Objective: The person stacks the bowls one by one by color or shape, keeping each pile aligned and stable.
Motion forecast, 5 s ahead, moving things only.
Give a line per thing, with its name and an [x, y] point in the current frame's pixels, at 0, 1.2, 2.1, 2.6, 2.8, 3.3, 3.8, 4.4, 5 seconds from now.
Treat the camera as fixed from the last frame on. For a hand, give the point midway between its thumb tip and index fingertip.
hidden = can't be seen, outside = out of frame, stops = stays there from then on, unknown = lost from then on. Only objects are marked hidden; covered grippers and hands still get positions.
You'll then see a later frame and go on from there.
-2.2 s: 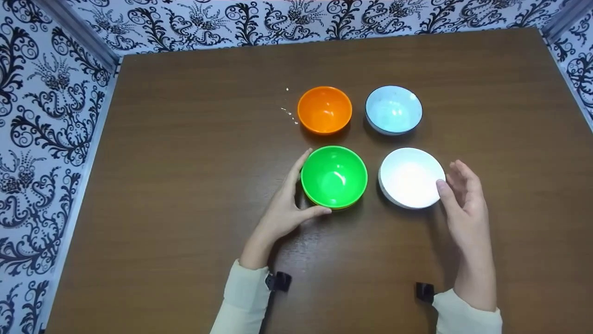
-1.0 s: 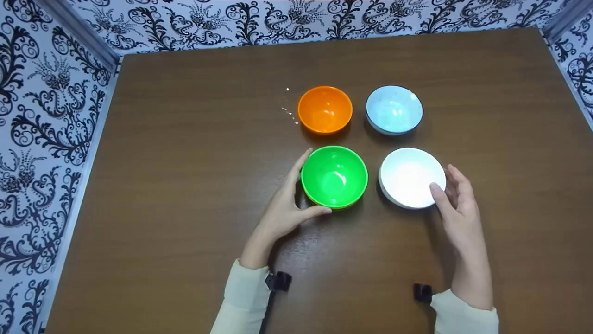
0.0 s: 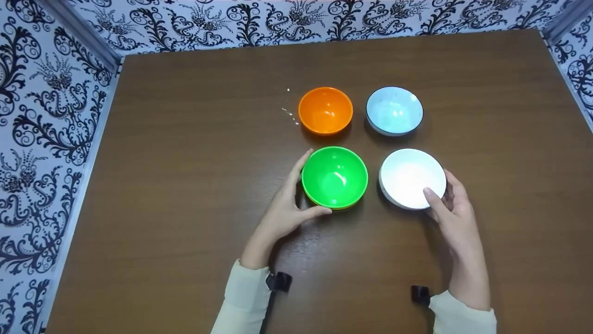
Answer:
white bowl: [412, 179] [413, 179] [417, 175] [421, 170] [420, 167] [418, 161] [413, 157] [395, 159] [363, 164]
left hand: [323, 182] [321, 182] [317, 180] [318, 176] [320, 176] [327, 175] [335, 175] [346, 176] [337, 172]
right hand: [435, 181] [440, 187] [445, 183] [450, 177] [450, 174] [449, 167] [447, 161] [429, 162] [394, 163]

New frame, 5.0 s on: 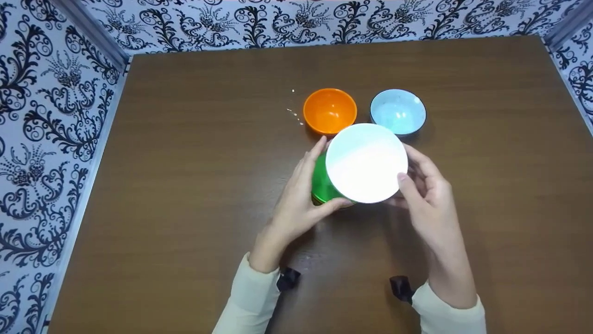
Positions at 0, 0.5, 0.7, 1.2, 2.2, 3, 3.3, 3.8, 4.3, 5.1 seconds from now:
white bowl: [367, 163] [352, 158] [348, 157] [344, 160] [342, 166] [341, 169] stops
left hand: [341, 171] [329, 169] [327, 169] [323, 171] [322, 176] [323, 179] stops
right hand: [398, 162] [380, 168] [374, 173] [368, 173] [364, 177] [363, 180] stops

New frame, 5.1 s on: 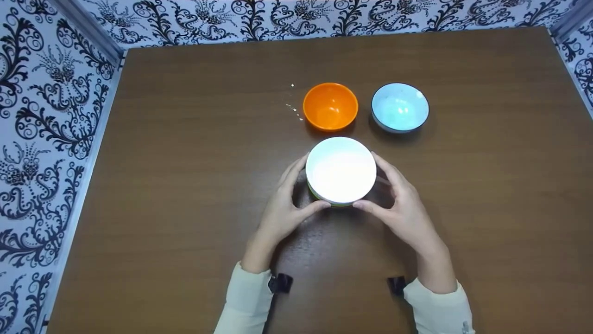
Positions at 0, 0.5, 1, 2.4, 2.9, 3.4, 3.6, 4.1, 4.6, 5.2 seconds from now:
right hand: [364, 181] [370, 180] [384, 173] [416, 142] [420, 134] [419, 127] [417, 124] [416, 122] [419, 124] [423, 126]

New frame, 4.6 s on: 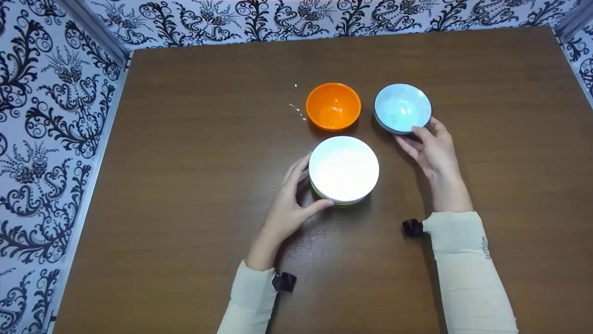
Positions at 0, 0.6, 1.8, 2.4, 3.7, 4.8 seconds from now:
light blue bowl: [403, 109] [405, 113] [395, 113] [382, 121] [349, 159] [345, 164]
right hand: [421, 123] [425, 126] [421, 122] [411, 123] [375, 140] [368, 143]

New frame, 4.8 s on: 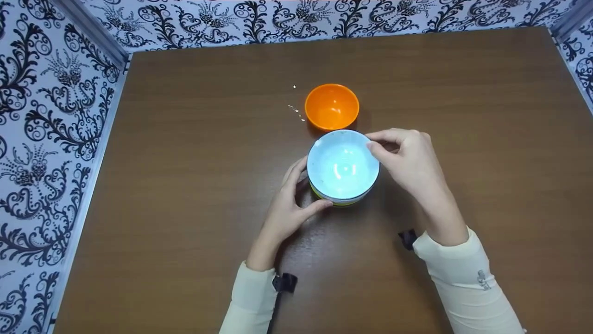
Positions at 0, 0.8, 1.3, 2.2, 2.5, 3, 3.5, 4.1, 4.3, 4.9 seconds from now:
right hand: [367, 143] [369, 146] [368, 145] [353, 170] [354, 170] [354, 170] [360, 173] stops

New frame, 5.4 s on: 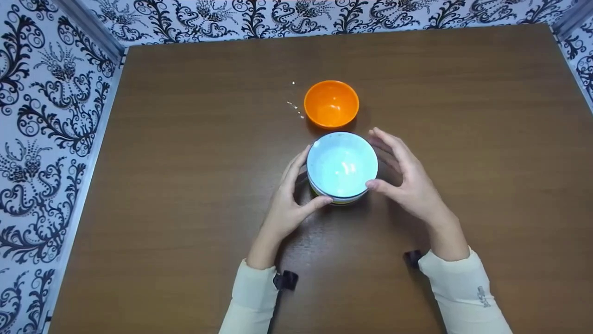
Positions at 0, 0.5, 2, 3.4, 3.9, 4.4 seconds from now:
right hand: [372, 158] [379, 136] [368, 118] [358, 114] [357, 109] [352, 110]

